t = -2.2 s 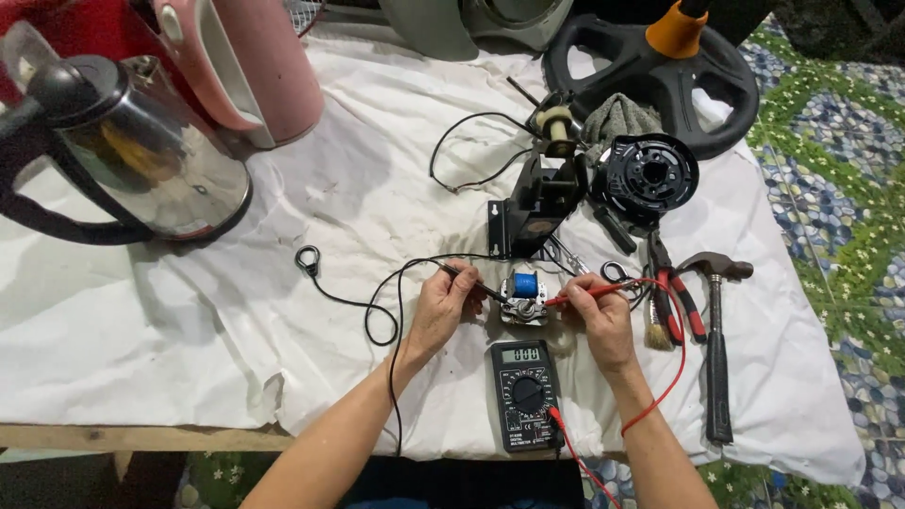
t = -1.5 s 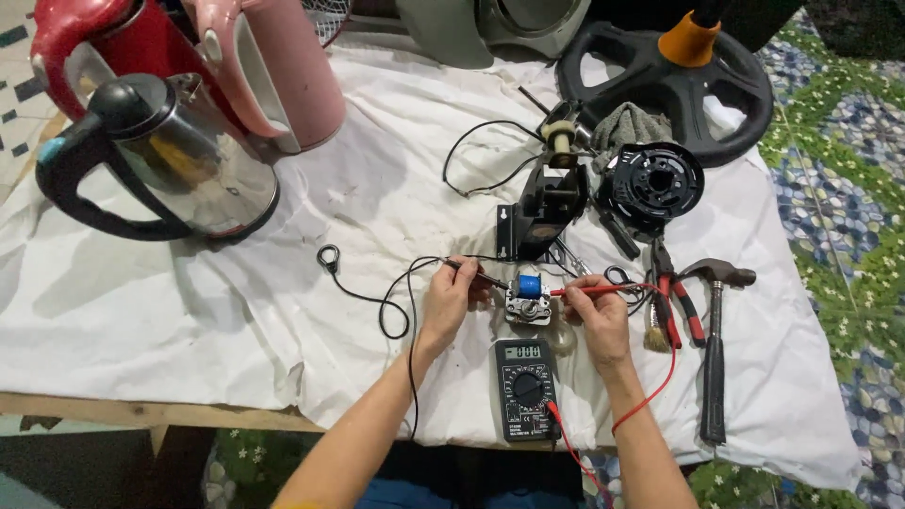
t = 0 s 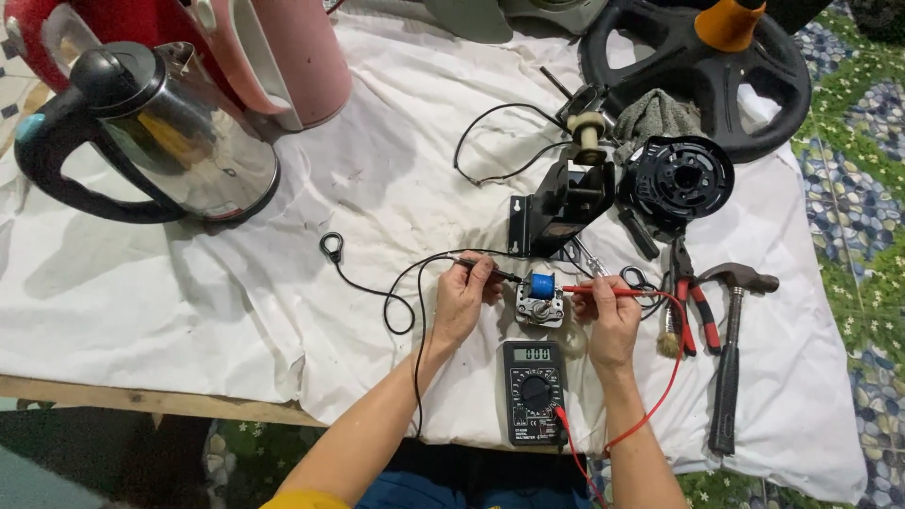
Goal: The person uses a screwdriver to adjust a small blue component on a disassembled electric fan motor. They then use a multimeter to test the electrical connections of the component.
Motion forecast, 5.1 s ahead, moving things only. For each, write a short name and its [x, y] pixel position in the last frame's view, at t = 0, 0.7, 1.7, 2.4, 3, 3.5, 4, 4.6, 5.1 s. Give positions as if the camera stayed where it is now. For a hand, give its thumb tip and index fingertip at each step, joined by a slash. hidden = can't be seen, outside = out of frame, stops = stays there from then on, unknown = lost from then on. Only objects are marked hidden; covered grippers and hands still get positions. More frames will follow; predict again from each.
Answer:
right hand: [599, 275]/[583, 285] [602, 278]/[585, 288] [598, 280]/[582, 292] [586, 283]/[574, 292] stops

